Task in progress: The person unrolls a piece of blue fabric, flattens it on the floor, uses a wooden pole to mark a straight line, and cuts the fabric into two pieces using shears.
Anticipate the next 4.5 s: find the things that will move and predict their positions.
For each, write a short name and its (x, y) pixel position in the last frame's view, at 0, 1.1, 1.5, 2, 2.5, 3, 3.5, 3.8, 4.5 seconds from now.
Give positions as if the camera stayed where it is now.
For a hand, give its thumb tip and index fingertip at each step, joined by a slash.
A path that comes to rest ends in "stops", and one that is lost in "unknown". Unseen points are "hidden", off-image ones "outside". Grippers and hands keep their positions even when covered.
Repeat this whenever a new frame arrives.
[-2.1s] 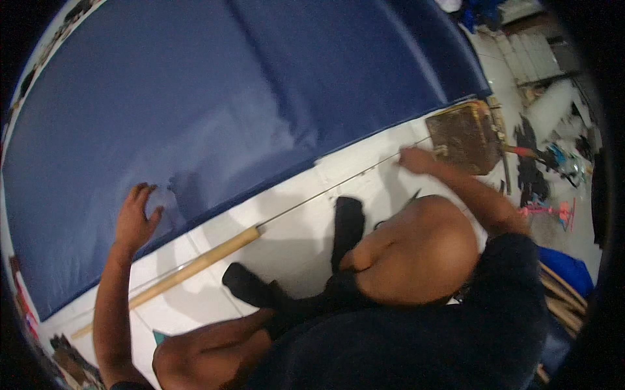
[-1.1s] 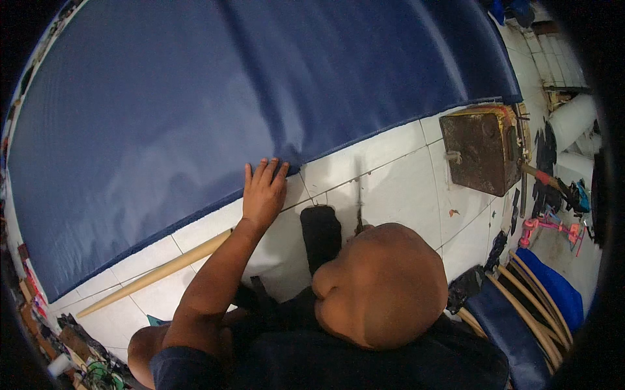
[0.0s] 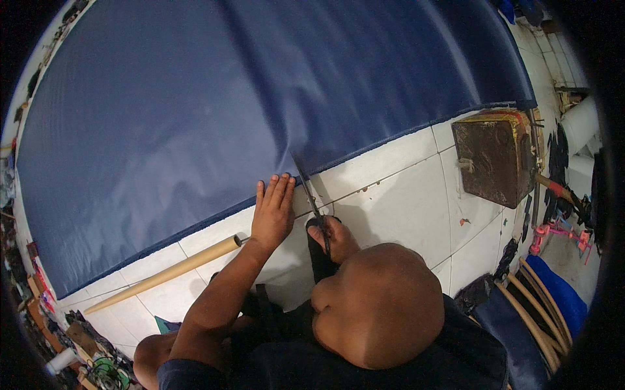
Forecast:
black-handled shears: (313, 203) (265, 102) (249, 76) (226, 20) outside outside outside outside outside
left hand: (287, 207)/(289, 180) (289, 212)/(290, 182) (291, 216)/(290, 187) (296, 225)/(294, 195) (284, 196)/(276, 168) (210, 43)/(192, 35) (215, 53)/(196, 46) (217, 56)/(198, 49) outside
right hand: (337, 298)/(348, 248) (258, 124)/(276, 141) (246, 95)/(263, 114) (217, 38)/(235, 54) (205, 7)/(219, 20) (213, 10)/(223, 25) (210, 11)/(222, 17) outside outside

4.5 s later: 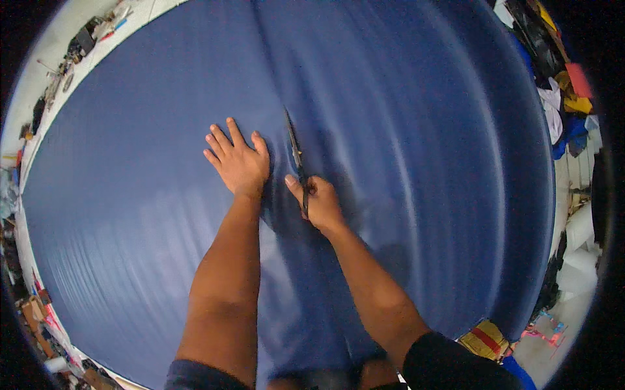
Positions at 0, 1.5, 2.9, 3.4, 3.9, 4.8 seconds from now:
black-handled shears: (299, 161) outside (429, 309) (401, 375) outside outside
blue fabric sheet on a roll: (415, 166) (415, 166) (415, 166) (415, 166) (415, 166) (536, 229)
right hand: (288, 179)/(303, 196) outside/(259, 10) (404, 318)/(414, 310) (385, 380)/(391, 378) (390, 376)/(390, 368) (536, 353)/(522, 343)

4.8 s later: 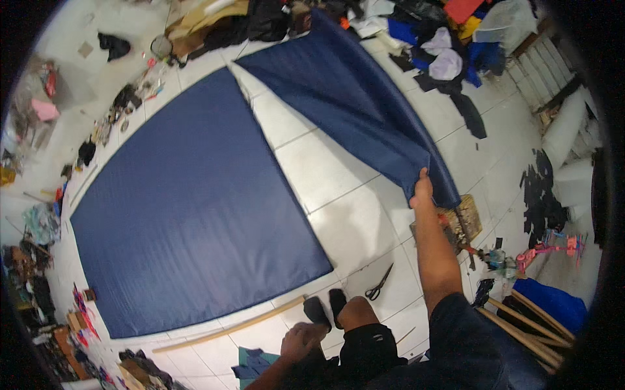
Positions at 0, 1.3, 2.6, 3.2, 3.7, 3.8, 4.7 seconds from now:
blue fabric sheet on a roll: (356, 107) (313, 38) (108, 165) (71, 218) (62, 244) (61, 248) (52, 284)
left hand: (316, 338)/(310, 327) (234, 49)/(244, 55) (80, 191)/(84, 191) (59, 226)/(62, 225) (54, 241)/(56, 239) (53, 244)/(56, 241) (46, 265)/(47, 263)
right hand: (425, 167)/(416, 172) (304, 212)/(317, 190) (135, 324)/(142, 328) (104, 331)/(110, 332) (82, 325)/(87, 327) (81, 325)/(85, 328) (73, 333)/(76, 334)

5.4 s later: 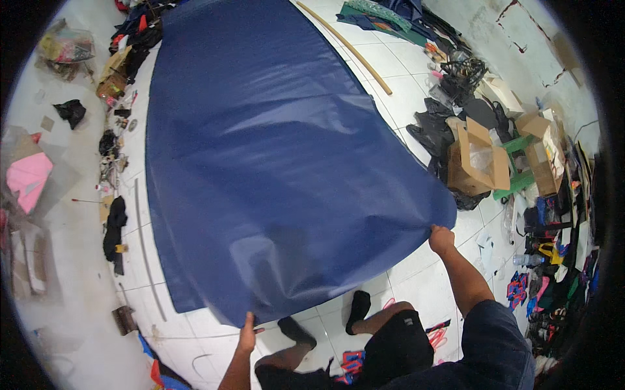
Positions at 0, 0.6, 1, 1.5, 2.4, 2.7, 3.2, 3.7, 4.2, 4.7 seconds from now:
blue fabric sheet on a roll: (283, 161) (272, 160) (269, 158) (275, 164) (288, 164) (294, 168) (299, 165) (303, 164) (309, 169) (305, 169)
rusty cylindrical weight: (331, 258) (331, 258) (331, 258) (331, 258) (331, 295) (329, 299) stops
left hand: (248, 313)/(254, 310) (202, 287)/(203, 280) (179, 287)/(167, 290) (222, 280)/(226, 277) (237, 277)/(236, 281) (235, 276)/(233, 282) (224, 282)/(229, 282) (225, 288)/(221, 287) (227, 292)/(226, 293) (229, 295)/(225, 291)
right hand: (433, 234)/(433, 231) (408, 230)/(406, 219) (410, 227)/(409, 217) (352, 251)/(356, 238) (330, 299)/(332, 288) (329, 306)/(331, 292) (416, 218)/(422, 225) (422, 218)/(430, 220) (426, 222)/(431, 223) (427, 222)/(431, 223)

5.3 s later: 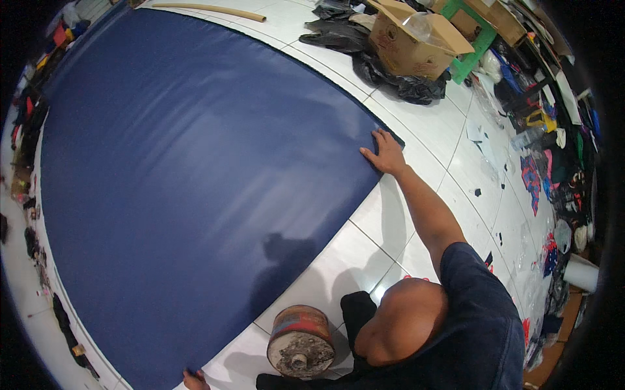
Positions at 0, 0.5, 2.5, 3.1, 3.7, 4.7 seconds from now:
blue fabric sheet on a roll: (200, 166) (202, 226) (174, 169) stops
rusty cylindrical weight: (301, 342) (301, 342) (259, 312) (246, 284) (229, 275) (229, 275)
left hand: (179, 367)/(184, 366) (178, 372)/(185, 373) (209, 355)/(192, 343) (201, 339)/(187, 330) outside (109, 6)/(108, 18)
right hand: (359, 150)/(373, 130) (318, 210)/(317, 188) (260, 327)/(261, 312) (267, 307)/(251, 279) (535, 166)/(531, 165) outside

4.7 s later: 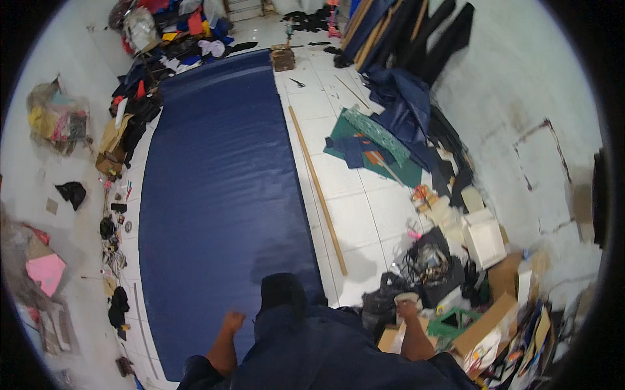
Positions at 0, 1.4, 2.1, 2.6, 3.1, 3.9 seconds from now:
blue fabric sheet on a roll: (225, 190) (225, 190) (225, 190) (225, 190) (224, 114) (236, 121)
left hand: (236, 320)/(234, 321) (269, 147)/(267, 149) (300, 72)/(299, 77) (290, 95)/(289, 98) (273, 162)/(270, 167) (270, 151)/(266, 160)
right hand: (383, 308)/(388, 307) (329, 72)/(330, 74) (294, 55)/(296, 55) (267, 82)/(270, 82) (251, 93)/(255, 94) (248, 93)/(250, 94)

